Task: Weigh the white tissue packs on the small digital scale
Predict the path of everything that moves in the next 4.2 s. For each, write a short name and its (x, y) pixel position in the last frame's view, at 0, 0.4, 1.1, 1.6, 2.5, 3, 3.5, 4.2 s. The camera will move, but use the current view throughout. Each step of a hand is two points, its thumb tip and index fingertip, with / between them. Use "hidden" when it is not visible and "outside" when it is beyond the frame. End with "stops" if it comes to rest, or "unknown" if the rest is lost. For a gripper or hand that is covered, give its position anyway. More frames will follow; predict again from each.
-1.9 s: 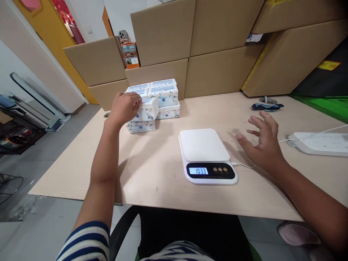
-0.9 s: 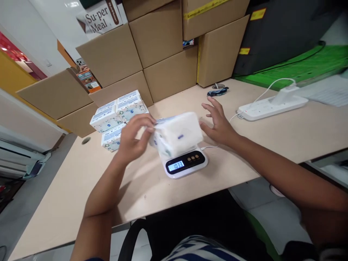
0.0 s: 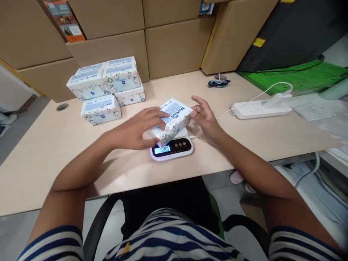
white floral tissue pack: (171, 121) (168, 117) (169, 117) (169, 117) (181, 83) (187, 76) stops
left hand: (162, 144)/(166, 134) (164, 136)/(157, 110) (128, 111)/(137, 105) unknown
right hand: (187, 115)/(185, 98) (184, 121)/(186, 99) (196, 115)/(195, 93) (178, 132)/(194, 91) (181, 91)/(184, 82) (183, 83)/(186, 76) (189, 84)/(188, 72) (184, 83)/(188, 71)

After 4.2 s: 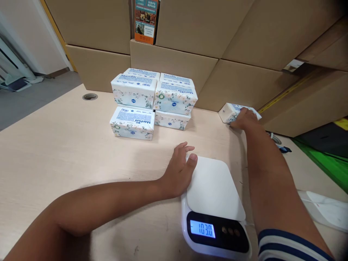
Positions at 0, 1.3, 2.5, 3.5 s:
white floral tissue pack: (133, 123) (133, 123) (133, 123) (131, 132)
left hand: (195, 150)/(194, 148) (197, 153)/(197, 155) (200, 159)/(200, 161) (205, 169)/(200, 158)
right hand: (231, 122)/(241, 111) (231, 122)/(243, 110) (229, 110)/(234, 115) (123, 152)/(126, 135)

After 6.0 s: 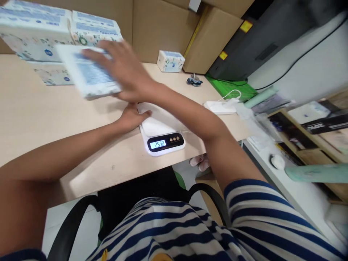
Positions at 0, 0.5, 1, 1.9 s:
white floral tissue pack: (90, 71) (155, 106) (161, 105) (161, 105)
right hand: (96, 92)/(102, 72) (159, 125)/(147, 96) (197, 89)/(207, 72) (195, 91)/(205, 74)

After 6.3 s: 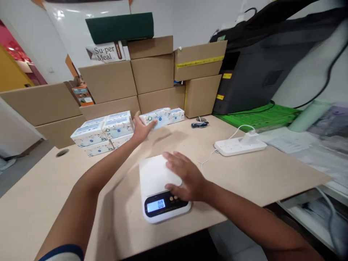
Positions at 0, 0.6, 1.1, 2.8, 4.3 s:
white floral tissue pack: (156, 118) (173, 101) (174, 100) (175, 107) (175, 107)
white floral tissue pack: (119, 126) (119, 126) (119, 126) (119, 126) (128, 132)
left hand: (155, 121)/(139, 111) (174, 104)/(162, 94) (172, 106)/(172, 98) unknown
right hand: (165, 186)/(166, 161) (160, 162)/(155, 152) (162, 154)/(153, 150) (175, 156)/(171, 143) (174, 158)/(177, 143)

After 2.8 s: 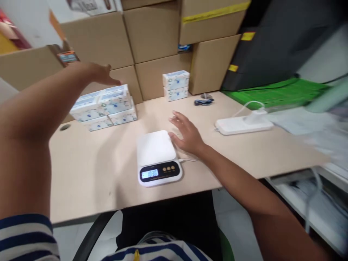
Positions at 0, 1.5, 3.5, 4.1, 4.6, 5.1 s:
white floral tissue pack: (115, 102) (123, 110) (159, 138) stops
right hand: (168, 134)/(165, 121) (166, 135)/(169, 119) (175, 123)/(163, 121) (184, 121)/(172, 122) (181, 124)/(170, 125) (180, 120)/(170, 122)

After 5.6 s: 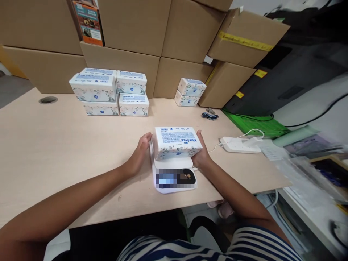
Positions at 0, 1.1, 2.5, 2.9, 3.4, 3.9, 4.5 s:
white floral tissue pack: (177, 142) (187, 120) (189, 106) stops
white floral tissue pack: (134, 104) (134, 104) (134, 104) (134, 104) (133, 110) (130, 123) (178, 130)
left hand: (144, 135)/(151, 132) (164, 159)/(155, 132) (165, 160)/(162, 141) (167, 160)/(162, 141) (171, 171)/(166, 144) (175, 183)/(173, 154) (160, 173)/(158, 148)
right hand: (200, 127)/(178, 130) (188, 128)/(193, 115) (181, 111)/(183, 105) (148, 109)/(148, 99) (127, 118)/(130, 105) (129, 133)/(120, 116) (180, 148)/(170, 106)

